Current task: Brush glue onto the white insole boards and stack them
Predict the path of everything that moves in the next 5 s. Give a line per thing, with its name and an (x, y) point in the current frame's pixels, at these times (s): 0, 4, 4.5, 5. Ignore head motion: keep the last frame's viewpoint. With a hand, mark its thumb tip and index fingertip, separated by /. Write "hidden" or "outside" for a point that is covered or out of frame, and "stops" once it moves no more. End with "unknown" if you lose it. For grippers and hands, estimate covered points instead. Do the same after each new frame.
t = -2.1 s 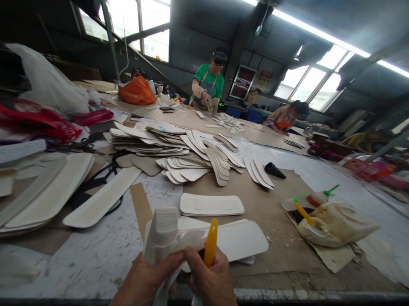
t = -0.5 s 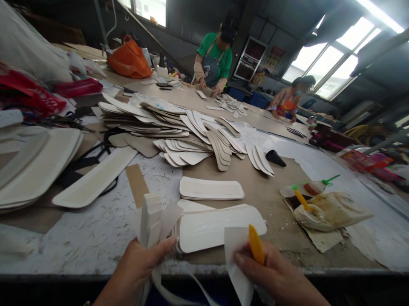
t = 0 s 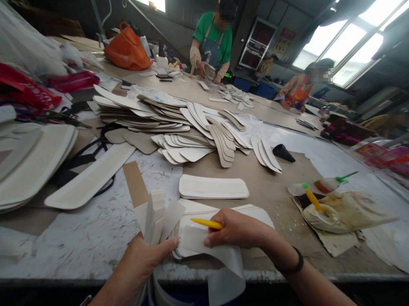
yellow-handled glue brush: (216, 225) (302, 223) (315, 229) (304, 253)
thin translucent white strip: (227, 268) (221, 234) (229, 228) (217, 238)
white insole board: (222, 230) (220, 235) (230, 229) (217, 238)
right hand: (208, 244)/(220, 245) (280, 215)/(277, 224) (281, 219)/(289, 233) (274, 236)/(272, 245)

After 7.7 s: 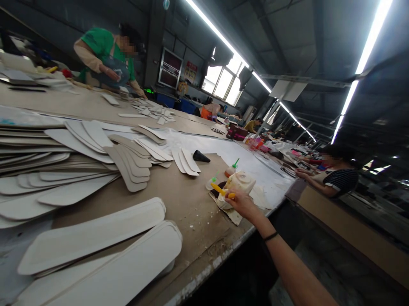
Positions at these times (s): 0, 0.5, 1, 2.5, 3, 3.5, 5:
yellow-handled glue brush: (231, 196) (250, 196) (185, 237) (168, 252) outside outside (85, 303)
right hand: (227, 198)/(227, 199) (240, 189)/(242, 196) (173, 237)/(180, 234) (161, 252)/(155, 252) outside outside outside

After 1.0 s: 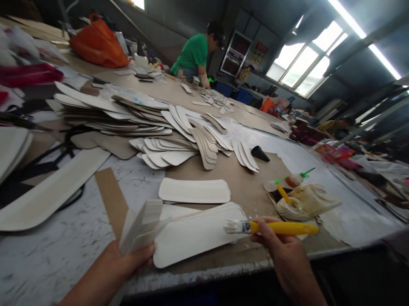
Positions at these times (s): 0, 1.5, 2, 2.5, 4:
yellow-handled glue brush: (268, 228) (254, 232) (228, 255) (193, 257) (201, 235)
bundle of thin white strips: (141, 231) hidden hidden (144, 254) (128, 272)
right hand: (260, 222)/(258, 222) (247, 229)/(241, 226) (216, 245)/(203, 256) (169, 248)/(173, 254) (196, 255)/(213, 256)

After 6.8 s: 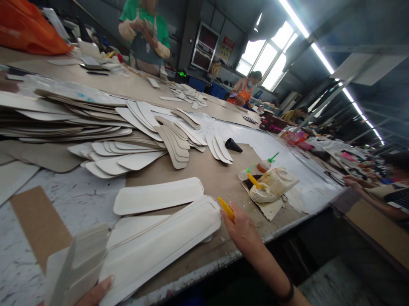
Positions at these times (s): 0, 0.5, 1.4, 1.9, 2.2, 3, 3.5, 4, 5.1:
yellow-handled glue brush: (229, 212) (233, 221) (222, 215) (209, 177) (206, 180) (210, 184) (210, 181) (224, 172) (167, 248)
bundle of thin white strips: hidden (66, 283) (32, 267) (80, 200) (93, 195) (106, 197) (109, 192) (101, 191) (90, 269)
thin translucent white strip: (165, 247) (168, 251) (151, 243) (161, 192) (162, 193) hidden hidden hidden hidden
white insole board: (165, 249) (161, 258) (141, 248) (158, 191) (159, 193) (166, 184) (166, 181) (160, 192) (151, 197)
small stack of white insole boards: (160, 198) (160, 198) (160, 198) (160, 198) (160, 198) (167, 188) (166, 185) (160, 195) (150, 199)
right hand: (223, 211)/(223, 217) (212, 220)/(223, 233) (204, 214)/(213, 228) (202, 181)/(209, 186) (196, 186)/(205, 191) (202, 191)/(204, 190) (202, 188)/(204, 188) (211, 165)/(213, 175) (159, 236)/(162, 245)

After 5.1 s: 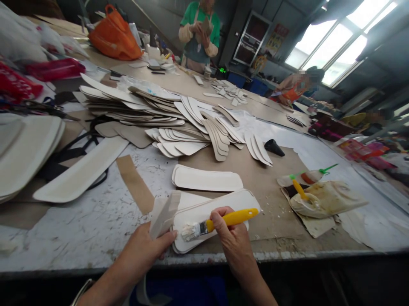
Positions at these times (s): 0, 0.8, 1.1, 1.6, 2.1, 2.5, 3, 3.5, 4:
yellow-handled glue brush: (219, 223) (261, 218) (251, 222) (255, 226) (242, 227) (262, 218) (257, 221) (167, 252) (176, 259)
bundle of thin white strips: (163, 218) (159, 214) (159, 214) (158, 214) (158, 214) (156, 213) (145, 224) (127, 243) (137, 234)
right hand: (214, 211)/(212, 219) (255, 207)/(251, 212) (244, 212)/(240, 215) (249, 213)/(245, 214) (234, 218)/(228, 223) (252, 209)/(247, 214) (245, 210)/(239, 216) (130, 288)/(137, 255) (144, 276)/(151, 268)

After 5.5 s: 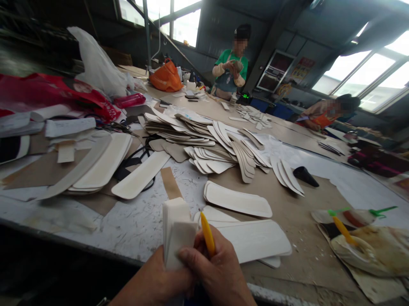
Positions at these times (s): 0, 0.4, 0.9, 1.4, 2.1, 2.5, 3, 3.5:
yellow-handled glue brush: (210, 241) (214, 251) (224, 249) (227, 251) (225, 262) (262, 268) (255, 268) (232, 274)
bundle of thin white strips: (177, 241) (174, 250) (180, 251) (180, 243) (172, 266) (171, 256) (183, 252) (180, 252)
thin translucent white strip: hidden (187, 250) (198, 254) (199, 258) (201, 277) (245, 273) (233, 269) (218, 293)
left hand: (206, 263)/(203, 263) (199, 254)/(197, 271) (206, 256)/(203, 247) (210, 245)/(204, 235) (194, 251)/(199, 247) (197, 250)/(186, 263) (206, 247)/(204, 249) (205, 251)/(190, 280)
right hand: (183, 248)/(193, 251) (193, 243)/(196, 256) (203, 241)/(205, 255) (201, 245)/(207, 255) (205, 252)/(203, 270) (239, 256)/(238, 271) (232, 264)/(246, 281) (213, 269)/(217, 282)

